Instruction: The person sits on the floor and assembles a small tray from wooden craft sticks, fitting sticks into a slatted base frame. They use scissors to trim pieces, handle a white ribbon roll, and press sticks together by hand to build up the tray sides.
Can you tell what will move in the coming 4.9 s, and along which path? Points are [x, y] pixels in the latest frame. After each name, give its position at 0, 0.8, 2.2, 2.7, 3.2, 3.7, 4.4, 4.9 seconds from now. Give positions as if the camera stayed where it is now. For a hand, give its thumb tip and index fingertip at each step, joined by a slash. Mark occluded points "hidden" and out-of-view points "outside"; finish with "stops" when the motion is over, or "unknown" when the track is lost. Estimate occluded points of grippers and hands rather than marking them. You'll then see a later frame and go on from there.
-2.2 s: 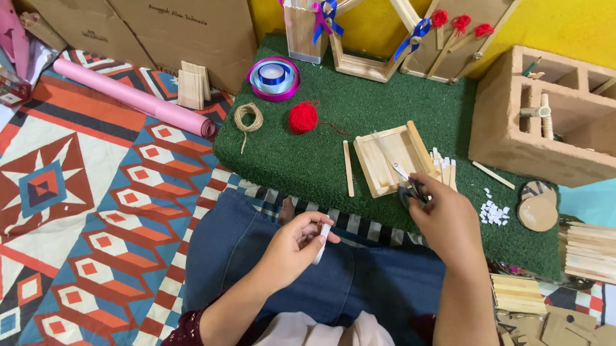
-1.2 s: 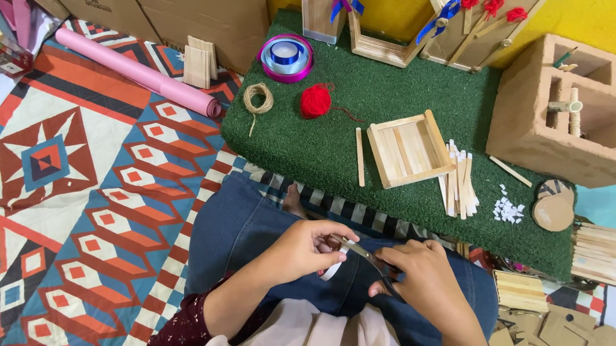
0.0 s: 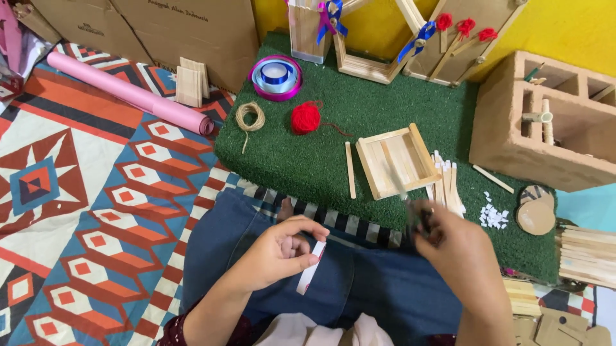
black-handled scissors: [405, 198] [301, 157] [308, 167] stops
white tape roll: [311, 266] [293, 259] [283, 193] [283, 156] [285, 164] stops
wooden craft stick: [350, 170] [350, 170] [350, 170] [354, 171] [324, 221] [328, 255] [329, 282] [325, 295]
left hand: [313, 264]/[324, 234] [294, 260]/[298, 210] [294, 216]/[290, 190] [298, 171]/[327, 151] [340, 235]/[354, 235] [356, 261]/[367, 261] [360, 281]/[374, 267] [357, 291]/[373, 276]
right hand: [420, 243]/[416, 205] [315, 175]/[306, 162] [349, 211]/[351, 195] [353, 198]/[357, 195] [346, 259]/[346, 251] [369, 278]/[369, 275] [369, 289]/[367, 288] [364, 302]/[363, 299]

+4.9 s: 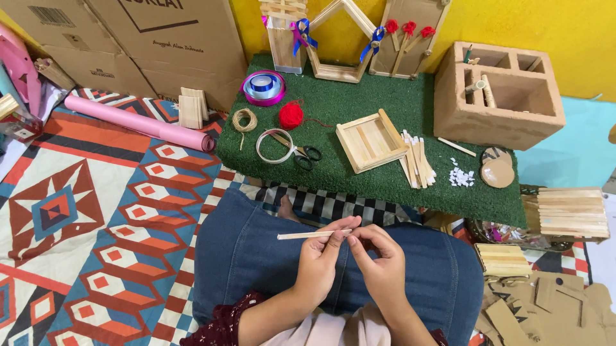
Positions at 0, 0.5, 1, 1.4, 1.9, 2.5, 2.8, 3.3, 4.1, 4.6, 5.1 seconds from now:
wooden craft stick: [314, 235] [315, 238] [309, 230] [310, 232] [318, 241] [368, 224] [466, 189] [464, 201] [424, 211] stops
square craft-stick tray: [372, 141] [372, 141] [372, 141] [372, 141] [372, 141] [372, 141] [369, 144] [351, 154] [360, 143] [363, 142] [356, 153]
left hand: [342, 233]/[355, 222] [342, 236]/[354, 221] [341, 237]/[347, 228] [339, 240]/[340, 226] [346, 246]/[357, 235] [371, 243]/[375, 205] [370, 183]/[368, 162] [322, 172]/[328, 162] [361, 147]/[362, 135] [361, 141]/[366, 134] [359, 166]/[361, 161]
right hand: [349, 242]/[348, 241] [350, 241]/[349, 239] [348, 248]/[345, 241] [356, 248]/[353, 253] [358, 247]/[356, 246] [398, 238]/[396, 235] [487, 223]/[481, 221] [477, 234]/[475, 234] [437, 238]/[438, 239] stops

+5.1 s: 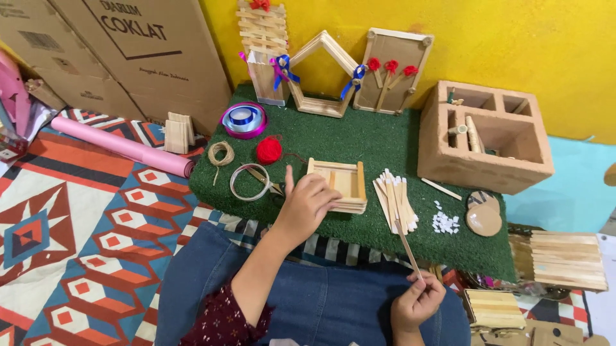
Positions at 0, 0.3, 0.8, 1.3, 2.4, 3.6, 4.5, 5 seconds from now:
wooden craft stick: [408, 250] [411, 250] [413, 252] [377, 209] [367, 197] stops
left hand: [335, 204]/[338, 199] [331, 223]/[315, 205] [319, 238]/[304, 218] [323, 246]/[310, 223] [328, 252]/[312, 227] [289, 226]/[296, 228] [294, 227]/[303, 233] [298, 226]/[309, 230]
right hand: [421, 281]/[422, 280] [424, 283]/[424, 282] [424, 287]/[426, 286] [382, 235]/[386, 241] [410, 230]/[412, 236] [343, 229]/[358, 212] [353, 214]/[369, 193] [353, 210]/[373, 192]

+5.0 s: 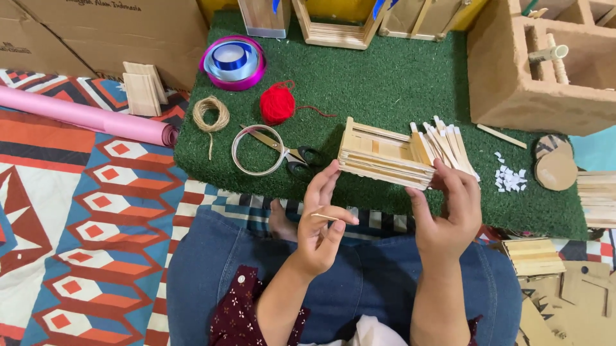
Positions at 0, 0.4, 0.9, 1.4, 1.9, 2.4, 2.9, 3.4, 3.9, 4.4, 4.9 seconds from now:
wooden craft stick: [324, 217] [326, 217] [320, 213] [344, 216] [376, 229] [372, 232] [373, 228] [376, 229] [375, 227] stops
left hand: [347, 218]/[360, 220] [348, 219]/[361, 222] [332, 213]/[344, 210] [353, 222]/[355, 205] [367, 254]/[376, 239] [368, 259]/[376, 225] [362, 251]/[374, 229] [362, 252]/[374, 227] [364, 248]/[374, 226] [362, 249]/[371, 224] [361, 248]/[370, 223]
right hand: [408, 184]/[440, 158] [409, 185]/[440, 161] [410, 189]/[427, 168] [405, 194]/[408, 176] [387, 229]/[392, 214] [377, 234]/[386, 222] [380, 234]/[383, 223] [378, 233]/[385, 225] [377, 232]/[384, 224] [374, 230]/[387, 223] [375, 229]/[380, 220]

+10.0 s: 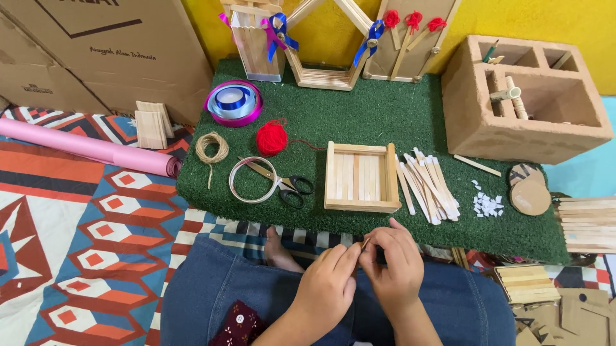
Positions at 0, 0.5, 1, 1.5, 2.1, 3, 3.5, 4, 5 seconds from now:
white tape roll: [253, 180] [253, 180] [253, 180] [253, 180] [253, 180] [253, 180] [253, 180] [253, 180] [239, 191]
wooden craft stick: [363, 248] [341, 251] [320, 237] [313, 233] [319, 227] [316, 232] [222, 212] [276, 204] [218, 209]
left hand: [351, 276]/[360, 244] [346, 255]/[349, 237] [323, 238]/[321, 223] [320, 236]/[317, 228] [334, 243]/[334, 236] [340, 247]/[339, 238] [245, 217]/[250, 210] [275, 214]/[278, 213] [233, 207]/[244, 206]
right hand: [367, 245]/[370, 240] [412, 236]/[413, 232] [485, 216]/[489, 206] [349, 259]/[348, 248] [352, 254]/[351, 246] [349, 256]/[350, 250] [348, 250]/[347, 246] [332, 257]/[332, 252] [305, 201]/[294, 183]

